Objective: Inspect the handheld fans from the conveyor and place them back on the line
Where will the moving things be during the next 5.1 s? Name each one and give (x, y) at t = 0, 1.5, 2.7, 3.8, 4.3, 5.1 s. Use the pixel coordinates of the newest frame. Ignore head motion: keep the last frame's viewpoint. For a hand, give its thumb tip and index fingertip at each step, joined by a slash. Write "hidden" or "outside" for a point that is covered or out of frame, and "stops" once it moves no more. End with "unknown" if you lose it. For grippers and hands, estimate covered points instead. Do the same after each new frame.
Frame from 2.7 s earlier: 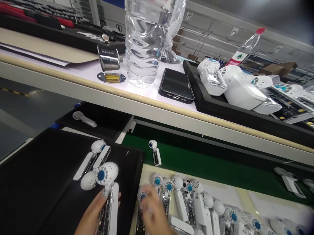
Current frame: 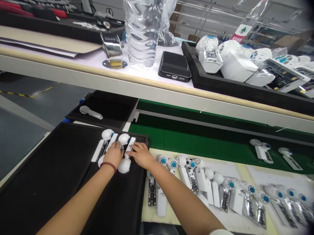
white handheld fan: (153, 188) outside (69, 219) (67, 210) stops
white handheld fan: (161, 198) (175, 210) (87, 222) (83, 215) stops
white handheld fan: (162, 163) (162, 163) (162, 163) (160, 172) outside outside
white handheld fan: (172, 168) (172, 168) (172, 168) (172, 168) (156, 202) (124, 233)
left hand: (125, 150)/(123, 145) (129, 202)/(145, 204) (92, 193)/(90, 183) (136, 196)/(139, 184) outside/(137, 200) (76, 201)/(95, 229)
right hand: (136, 156)/(131, 154) (176, 183)/(165, 186) (102, 217)/(84, 221) (155, 180)/(164, 171) (145, 233)/(151, 188) (132, 209)/(114, 201)

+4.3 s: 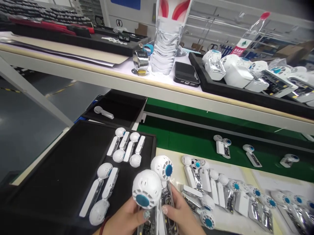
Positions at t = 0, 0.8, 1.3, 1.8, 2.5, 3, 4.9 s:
white handheld fan: (148, 206) (118, 206) (114, 199) (120, 197) (118, 190) (120, 184) (120, 184)
white handheld fan: (166, 189) (142, 208) (145, 200) (136, 193) (130, 189) stops
white handheld fan: (198, 196) (198, 196) (198, 196) (198, 196) (198, 196) (196, 195) (149, 196)
white handheld fan: (201, 212) (201, 212) (201, 212) (201, 212) (201, 212) (201, 212) (175, 194)
left hand: (148, 206)/(153, 182) (108, 175)/(125, 195) (109, 185)/(126, 185) (121, 187)/(129, 183) (121, 189)/(119, 188) (156, 199)/(157, 197) (141, 174)/(150, 166)
right hand: (164, 203)/(164, 174) (153, 183)/(135, 180) (156, 175)/(133, 174) unknown

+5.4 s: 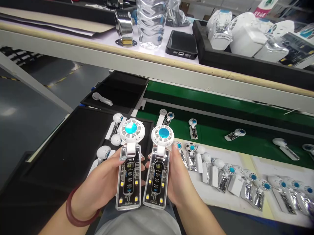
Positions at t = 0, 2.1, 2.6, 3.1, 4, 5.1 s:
white handheld fan: (159, 167) (144, 134) stops
white handheld fan: (161, 117) (161, 105) (133, 152) (59, 171) (13, 155) (72, 117)
white handheld fan: (169, 119) (165, 118) (150, 133) (110, 174) (45, 158) (77, 123)
right hand: (171, 143)/(150, 146) (162, 105)/(161, 107) unknown

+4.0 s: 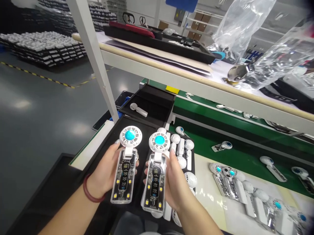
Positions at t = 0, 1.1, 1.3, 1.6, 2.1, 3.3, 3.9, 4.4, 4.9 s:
white handheld fan: (126, 166) (121, 125) (119, 127) stops
white handheld fan: (156, 174) (125, 132) stops
white handheld fan: (182, 133) (182, 133) (176, 132) (177, 134) (179, 154) (180, 180) (152, 179) (140, 164) (134, 130)
white handheld fan: (222, 146) (222, 146) (222, 146) (222, 146) (222, 146) (222, 173) (197, 195) (173, 170) (141, 141)
left hand: (125, 143)/(136, 153) (125, 129)/(121, 125) (126, 138)/(121, 136) (125, 136)/(119, 130) (193, 137)/(200, 139) (201, 164)/(204, 159) (172, 169)/(183, 171) (147, 159)/(142, 144) (138, 131)/(136, 127)
right hand: (168, 149)/(152, 149) (156, 120)/(156, 117) (176, 124)/(177, 124) (178, 131)/(179, 131) (210, 147)/(203, 145) (251, 165)/(225, 169) (226, 172)/(194, 169) (177, 161)/(171, 151) (140, 139)/(138, 141)

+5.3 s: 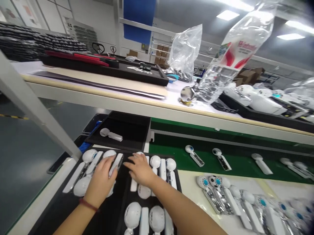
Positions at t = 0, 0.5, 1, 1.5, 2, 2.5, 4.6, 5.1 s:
white handheld fan: (195, 155) (194, 152) (227, 159) (239, 165) (246, 199) outside hidden hidden
white handheld fan: (222, 159) (222, 159) (222, 159) (210, 156) (222, 185) outside hidden hidden
white handheld fan: (261, 163) (261, 163) (261, 163) (261, 163) (261, 163) (261, 163) (261, 163) (217, 156)
right hand: (133, 170)/(126, 163) (192, 162)/(194, 156) (209, 177)/(205, 169) (206, 152)/(205, 153) (226, 168)/(216, 174) outside/(218, 230) (226, 185)/(230, 179) (217, 155)/(217, 156)

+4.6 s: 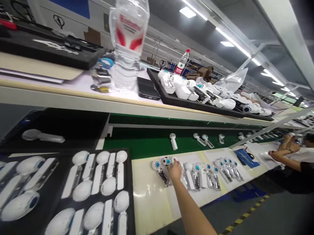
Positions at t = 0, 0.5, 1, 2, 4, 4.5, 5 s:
white handheld fan: (174, 141) (171, 142) (164, 141) (162, 212) hidden hidden hidden
white handheld fan: (161, 172) (161, 172) (164, 171) outside hidden hidden hidden
white handheld fan: (199, 139) (199, 139) (199, 139) (199, 139) (199, 139) (199, 139) (168, 141)
right hand: (170, 164)/(174, 159) (171, 140)/(172, 141) (161, 140)/(161, 139) (160, 207)/(145, 192) (108, 196)/(105, 184) (173, 153)/(175, 148) (165, 141)/(166, 139)

